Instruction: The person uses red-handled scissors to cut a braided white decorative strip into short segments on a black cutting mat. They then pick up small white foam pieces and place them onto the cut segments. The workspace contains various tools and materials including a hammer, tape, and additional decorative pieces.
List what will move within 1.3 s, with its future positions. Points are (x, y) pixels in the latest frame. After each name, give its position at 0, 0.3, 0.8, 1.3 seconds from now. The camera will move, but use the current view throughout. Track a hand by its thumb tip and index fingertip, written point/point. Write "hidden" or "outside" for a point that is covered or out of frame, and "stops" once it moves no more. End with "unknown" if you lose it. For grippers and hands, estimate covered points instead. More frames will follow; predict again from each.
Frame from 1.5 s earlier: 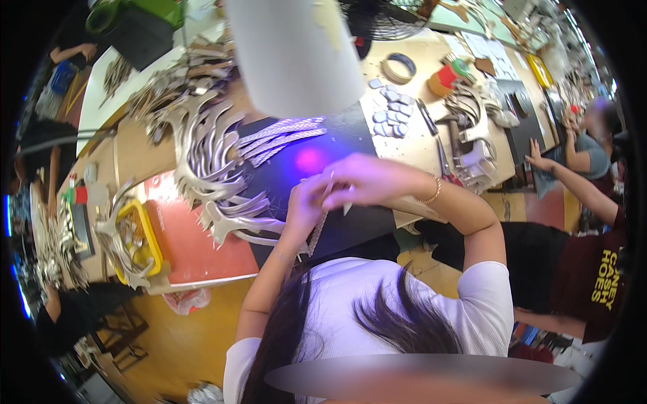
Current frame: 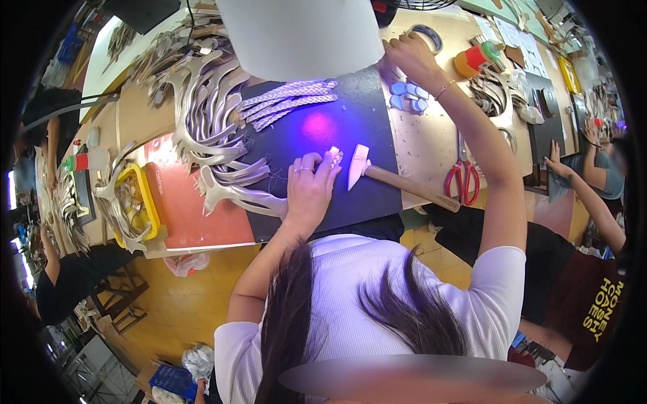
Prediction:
small grey-white foam piece: hidden (366, 84) (340, 142) (344, 131)
left hand: (335, 171)/(330, 155) (336, 176)/(336, 155) (325, 184)/(326, 168) (324, 184)/(326, 167)
right hand: (395, 52)/(388, 45) (375, 82)/(372, 75) (344, 143)/(345, 138) (343, 136)/(343, 127)

